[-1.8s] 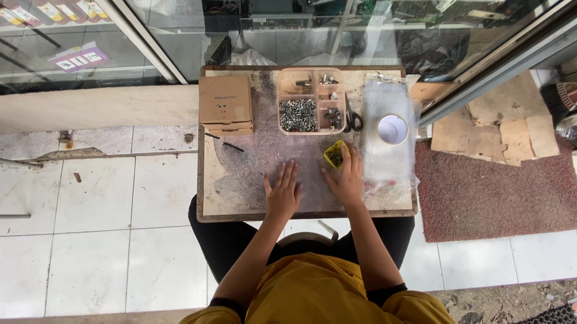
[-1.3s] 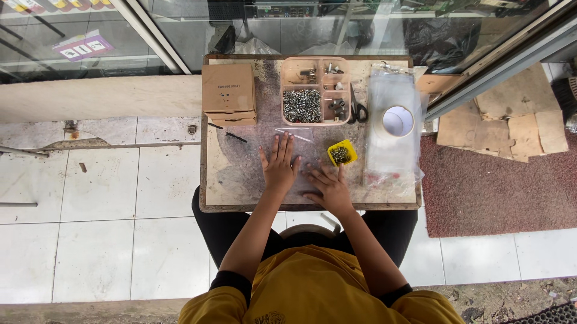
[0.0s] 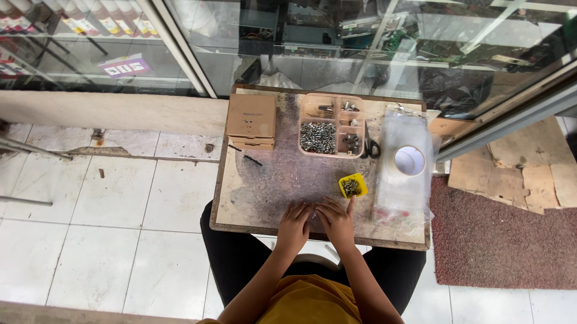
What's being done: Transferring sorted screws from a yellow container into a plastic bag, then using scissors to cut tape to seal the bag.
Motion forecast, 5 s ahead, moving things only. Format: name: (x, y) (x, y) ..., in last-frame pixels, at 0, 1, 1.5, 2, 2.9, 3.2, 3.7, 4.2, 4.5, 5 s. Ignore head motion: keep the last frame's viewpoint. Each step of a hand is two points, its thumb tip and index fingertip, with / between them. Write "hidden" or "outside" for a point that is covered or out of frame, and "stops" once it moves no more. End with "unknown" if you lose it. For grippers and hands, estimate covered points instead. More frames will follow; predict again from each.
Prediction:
small yellow plastic container: (352, 186) (352, 186) (348, 190) (339, 224) (317, 235) (316, 237) (321, 231) (320, 231) (324, 229) (334, 222)
left hand: (306, 220)/(315, 205) (299, 212)/(311, 198) (302, 214)/(311, 207) (306, 212)/(313, 208) (309, 207)/(316, 202) (310, 212)/(318, 205) (311, 211)/(319, 204) (314, 211)/(320, 205) stops
right hand: (317, 210)/(315, 209) (319, 210)/(313, 205) (343, 204)/(360, 182) (336, 240)/(349, 217) (316, 250)/(319, 222) (317, 251)/(317, 222) (322, 247)/(325, 220) (320, 245)/(325, 219) (323, 244)/(329, 218) (327, 235)/(341, 211)

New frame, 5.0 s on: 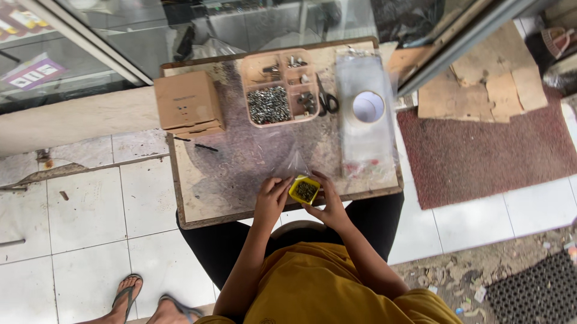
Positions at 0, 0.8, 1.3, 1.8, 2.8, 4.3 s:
small yellow plastic container: (305, 190) (309, 171) (303, 149) (296, 135) (307, 128) (324, 140)
clear plastic bag: (288, 159) (283, 156) (285, 154) (294, 158) (294, 155) (279, 126)
left hand: (287, 185)/(292, 176) (289, 178)/(293, 166) (286, 157)/(290, 147) (286, 141)/(290, 134) (278, 140)/(283, 135) (285, 159)/(285, 153)
right hand: (302, 204)/(310, 177) (307, 183)/(317, 147) (301, 165)/(298, 123) (296, 153)/(297, 116) (310, 123)/(303, 109) (294, 164)/(286, 147)

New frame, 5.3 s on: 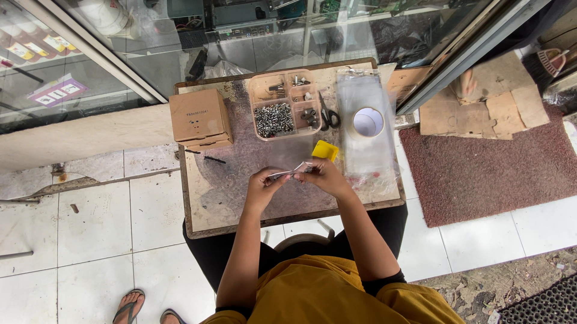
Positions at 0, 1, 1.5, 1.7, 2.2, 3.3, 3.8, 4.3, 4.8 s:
clear plastic bag: (290, 167) (290, 163) (288, 170) (287, 167) (286, 178) (284, 185) (289, 183) (287, 177) (283, 182)
left hand: (288, 177)/(287, 172) (280, 175)/(282, 172) (276, 178)/(278, 179) (275, 169)/(275, 168) (274, 187)/(271, 189) (282, 201)/(273, 193) (283, 189)/(274, 189) (271, 181)/(272, 179) (273, 184)/(274, 181)
right hand: (295, 178)/(294, 172) (309, 174)/(306, 170) (303, 174)/(302, 170) (304, 166)/(303, 163) (303, 187)/(302, 185) (293, 201)/(295, 188) (297, 185)/(303, 194) (301, 182)/(298, 175) (297, 176)/(294, 173)

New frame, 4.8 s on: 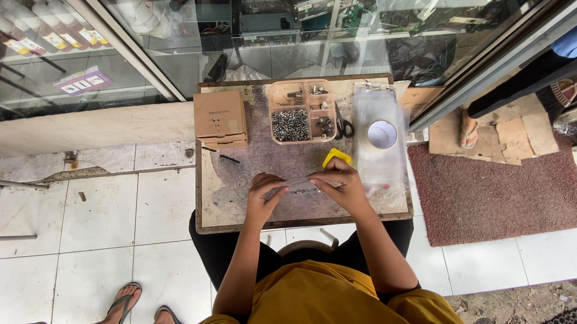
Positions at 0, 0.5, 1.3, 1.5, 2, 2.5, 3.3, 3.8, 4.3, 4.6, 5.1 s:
clear plastic bag: (298, 184) (303, 187) (296, 175) (295, 181) (295, 188) (293, 189) (296, 194) stops
left hand: (286, 186)/(288, 183) (302, 199)/(296, 172) (294, 186)/(295, 182) (292, 188)/(292, 183) (285, 192)/(282, 193) (285, 192)/(271, 172) (292, 204)/(291, 198) (288, 206)/(290, 201) (286, 201)/(283, 201) stops
right hand: (312, 180)/(309, 176) (313, 179)/(311, 177) (311, 183)/(309, 192) (303, 188)/(303, 185) (309, 191)/(312, 191) (304, 200)/(302, 196) (302, 206)/(303, 196) (307, 206)/(310, 201) (308, 202)/(314, 203) (313, 196)/(319, 200) (299, 205)/(299, 198)

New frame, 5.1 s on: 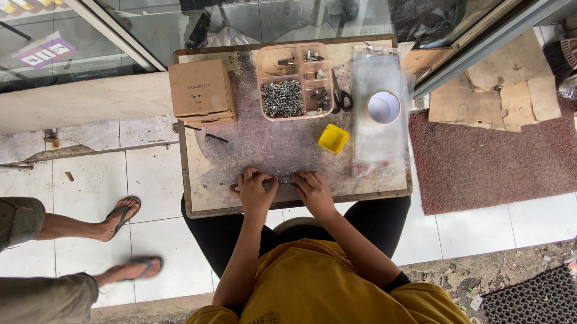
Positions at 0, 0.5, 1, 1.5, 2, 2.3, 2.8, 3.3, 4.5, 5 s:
left hand: (276, 180)/(271, 181) (284, 185)/(284, 179) (284, 189)/(281, 184) (285, 190)/(278, 181) (281, 183)/(277, 183) (278, 182)/(275, 176) (281, 183)/(281, 176) (282, 187)/(278, 174) (286, 191)/(281, 174) (287, 191)/(282, 174)
right hand: (293, 185)/(292, 177) (294, 184)/(295, 176) (304, 188)/(307, 179) (301, 186)/(300, 180) (307, 177)/(307, 173) (293, 182)/(292, 177) (291, 189)/(286, 171) (285, 198)/(285, 174) (307, 197)/(301, 171) (304, 192)/(295, 172)

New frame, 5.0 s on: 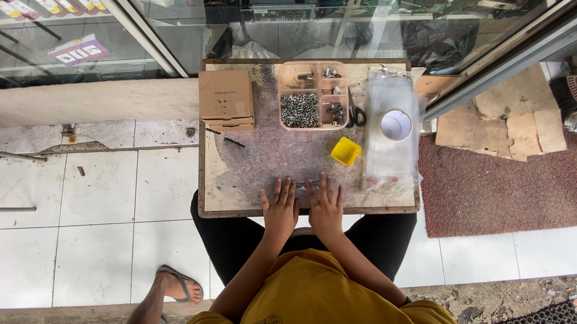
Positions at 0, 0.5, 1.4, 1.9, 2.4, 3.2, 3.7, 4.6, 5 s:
left hand: (298, 199)/(295, 182) (297, 204)/(296, 181) (297, 194)/(295, 176) (298, 200)/(296, 172) (297, 195)/(296, 188) (291, 190)/(289, 189) (293, 194)/(299, 186) (291, 190)/(291, 186) (285, 186)/(282, 186)
right hand: (314, 201)/(307, 181) (303, 206)/(296, 185) (299, 191)/(295, 185) (295, 194)/(292, 189) (309, 195)/(307, 186) (316, 187)/(316, 184) (303, 193)/(299, 191) (305, 190)/(304, 184) (311, 184)/(311, 181)

